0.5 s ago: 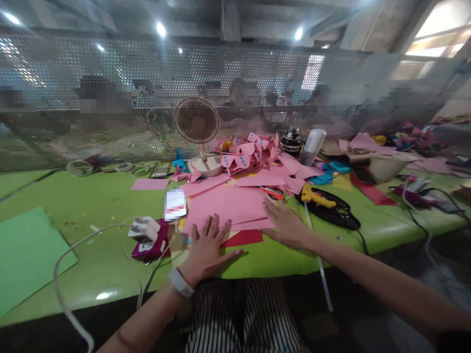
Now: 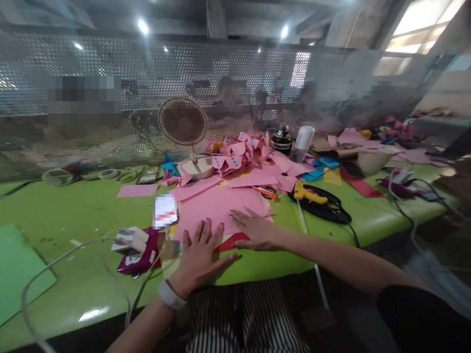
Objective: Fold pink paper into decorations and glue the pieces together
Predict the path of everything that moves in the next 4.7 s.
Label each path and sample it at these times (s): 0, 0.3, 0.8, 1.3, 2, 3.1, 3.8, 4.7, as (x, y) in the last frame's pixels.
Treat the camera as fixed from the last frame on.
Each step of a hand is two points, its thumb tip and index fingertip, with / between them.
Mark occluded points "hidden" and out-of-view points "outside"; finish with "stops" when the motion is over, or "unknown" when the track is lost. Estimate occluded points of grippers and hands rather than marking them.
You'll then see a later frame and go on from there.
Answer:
left hand: (232, 257)/(223, 225) (225, 262)/(213, 228) (214, 255)/(206, 230) (241, 229)/(231, 233) (233, 231)/(221, 234) (191, 248)/(178, 256) (204, 233)/(185, 251) (220, 224)/(217, 227)
right hand: (235, 248)/(229, 219) (258, 238)/(252, 210) (261, 223)/(259, 205) (242, 226)/(250, 226) (243, 231)/(253, 225) (276, 222)/(286, 218) (274, 213)/(281, 213) (244, 219)/(245, 221)

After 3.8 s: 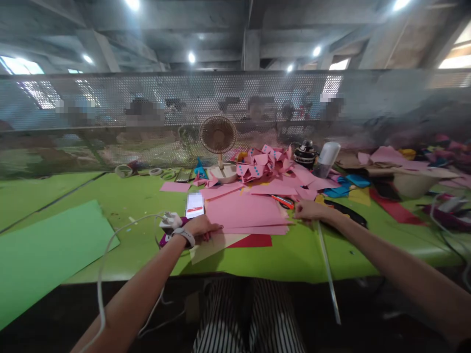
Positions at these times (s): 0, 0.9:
left hand: (225, 226)/(209, 238) (239, 220)/(236, 223)
right hand: (291, 219)/(297, 220) (261, 220)/(262, 222)

